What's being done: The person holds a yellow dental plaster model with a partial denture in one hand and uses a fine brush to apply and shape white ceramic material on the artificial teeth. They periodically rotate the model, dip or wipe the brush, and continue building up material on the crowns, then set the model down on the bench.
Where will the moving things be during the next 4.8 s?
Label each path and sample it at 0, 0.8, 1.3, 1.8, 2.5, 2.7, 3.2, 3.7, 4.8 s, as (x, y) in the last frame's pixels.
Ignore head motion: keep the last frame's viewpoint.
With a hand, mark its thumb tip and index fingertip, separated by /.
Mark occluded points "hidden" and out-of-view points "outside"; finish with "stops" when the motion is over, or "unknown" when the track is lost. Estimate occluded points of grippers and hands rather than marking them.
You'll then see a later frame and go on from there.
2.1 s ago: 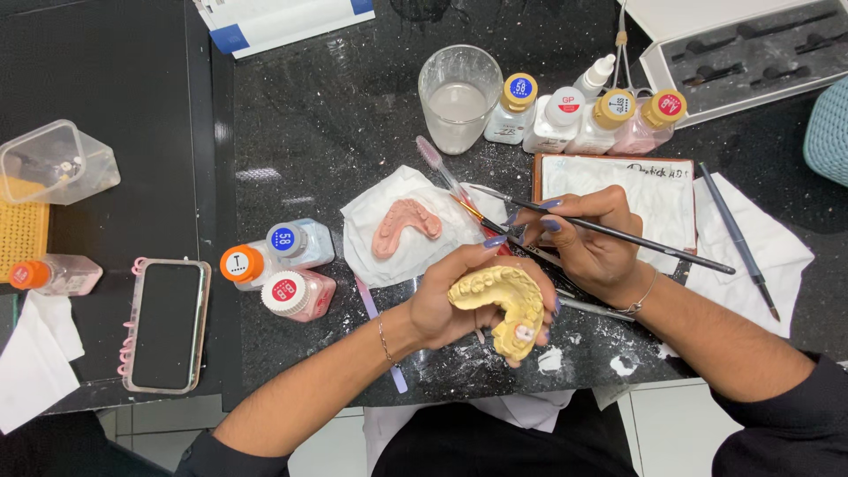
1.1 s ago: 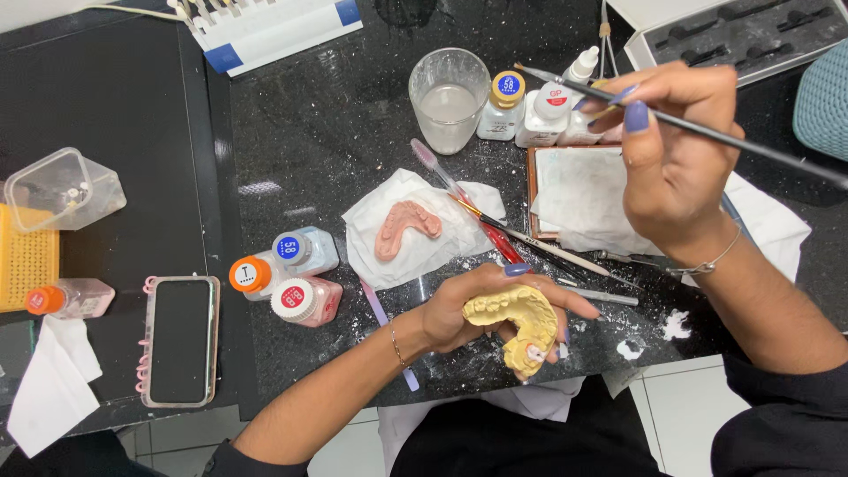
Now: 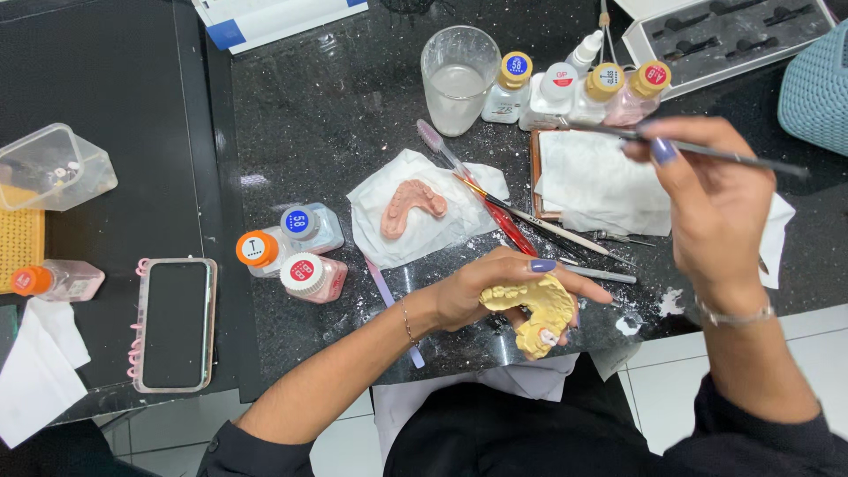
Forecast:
yellow dental plaster model: (541, 305) (514, 278) (508, 270) (507, 261) (510, 259) (512, 257) (518, 253) (511, 238) (454, 210)
fine brush with long black handle: (689, 147) (699, 277) (700, 293) (708, 293) (727, 330) (729, 330) (731, 326) (805, 325) (629, 202)
left hand: (541, 259)/(576, 313) (508, 245)/(567, 262) (502, 235)/(559, 249) (497, 228)/(558, 243) (500, 226)/(563, 242) (500, 226)/(564, 238) (502, 217)/(572, 232) (485, 184)/(565, 215) (393, 168)/(485, 192)
right hand: (662, 151)/(656, 137) (705, 292)/(706, 274) (693, 297)/(698, 274) (703, 310)/(704, 292) (708, 333)/(697, 325) (732, 340)/(698, 340) (742, 337)/(706, 333) (763, 350)/(781, 327) (574, 194)/(594, 184)

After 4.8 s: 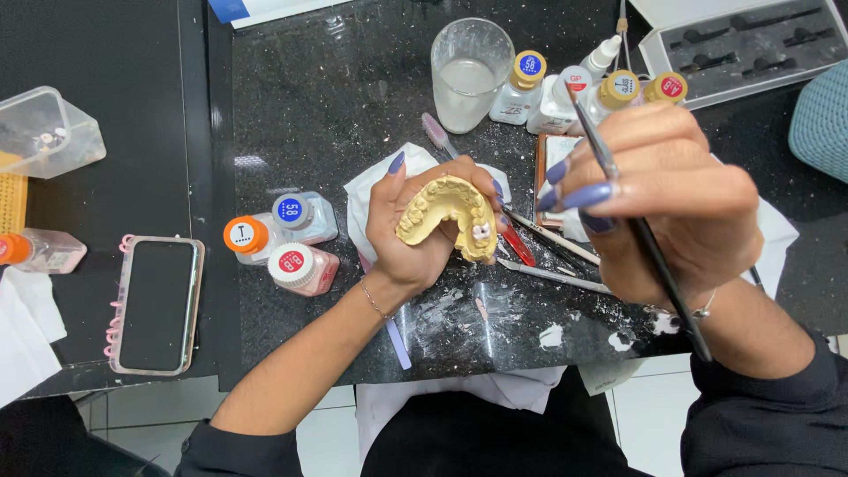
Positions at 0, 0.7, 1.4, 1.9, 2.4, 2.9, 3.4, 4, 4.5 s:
yellow dental plaster model: (453, 209) (458, 217) (458, 226) (461, 267) stops
fine brush with long black handle: (636, 219) (672, 197) (666, 166) (659, 281) (660, 310) stops
left hand: (394, 161)/(486, 193) (406, 178)/(489, 208) (407, 180)/(493, 212) (425, 193)/(494, 249) (426, 195)/(494, 249) stops
right hand: (580, 205)/(601, 197) (611, 178)/(613, 161) (594, 219)/(560, 226) (572, 300)/(546, 300) (563, 312)/(546, 309) (553, 318)/(543, 306) (553, 315)/(543, 304) (560, 311)/(547, 306) (558, 318)/(549, 309)

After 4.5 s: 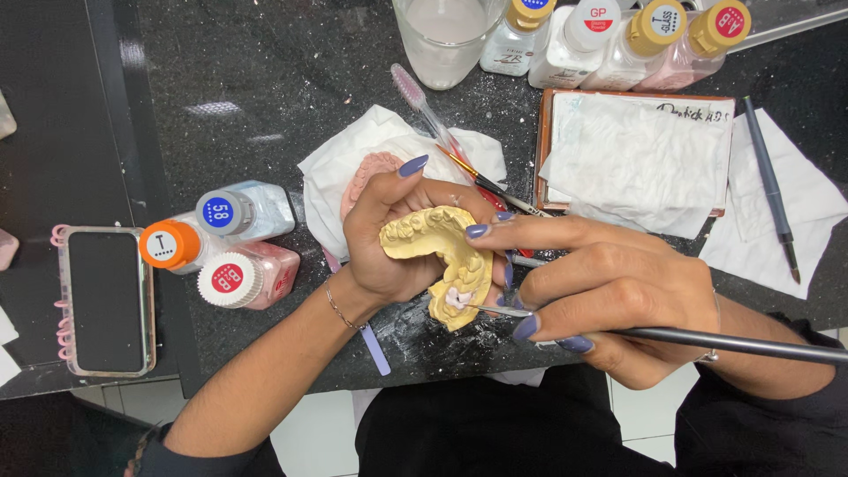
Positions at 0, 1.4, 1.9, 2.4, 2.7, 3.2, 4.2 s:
yellow dental plaster model: (450, 249) (443, 247) (444, 246) (442, 247) (443, 247) (444, 221) (423, 147)
fine brush with long black handle: (676, 337) (675, 333) (680, 319) (677, 319) (677, 317) (732, 212) (593, 270)
left hand: (409, 168)/(489, 237) (401, 165)/(478, 237) (401, 167)/(486, 227) (399, 167)/(476, 227) (399, 169)/(473, 233) (388, 157)/(481, 202) (402, 162)/(406, 91)
right hand: (556, 332)/(545, 320) (553, 320)/(540, 318) (565, 306)/(541, 305) (561, 304)/(536, 301) (563, 302)/(542, 300) (667, 217)/(634, 177) (512, 224)/(508, 193)

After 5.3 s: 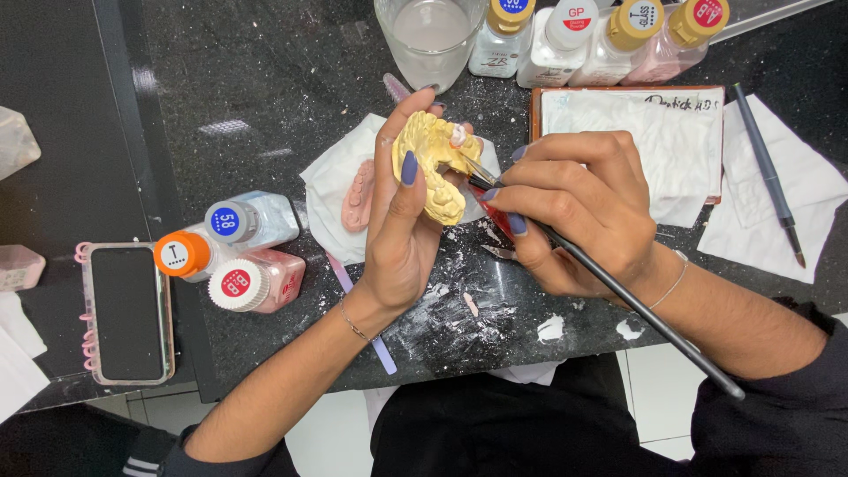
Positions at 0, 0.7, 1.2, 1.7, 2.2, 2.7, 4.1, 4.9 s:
yellow dental plaster model: (428, 154) (437, 164) (438, 186) (421, 181) (413, 186) (443, 189) (499, 253) (516, 249)
fine brush with long black handle: (590, 265) (558, 188) (554, 152) (519, 178) stops
left hand: (411, 167)/(421, 103) (390, 169)/(434, 108) (380, 161)/(456, 121) (367, 158)/(438, 115) (370, 167)/(428, 123) (406, 170)/(461, 117) (371, 395)/(399, 350) (210, 337)/(86, 360)
right hand: (508, 219)/(501, 194) (531, 166)/(519, 145) (549, 133)/(535, 105) (588, 104)/(565, 73) unknown

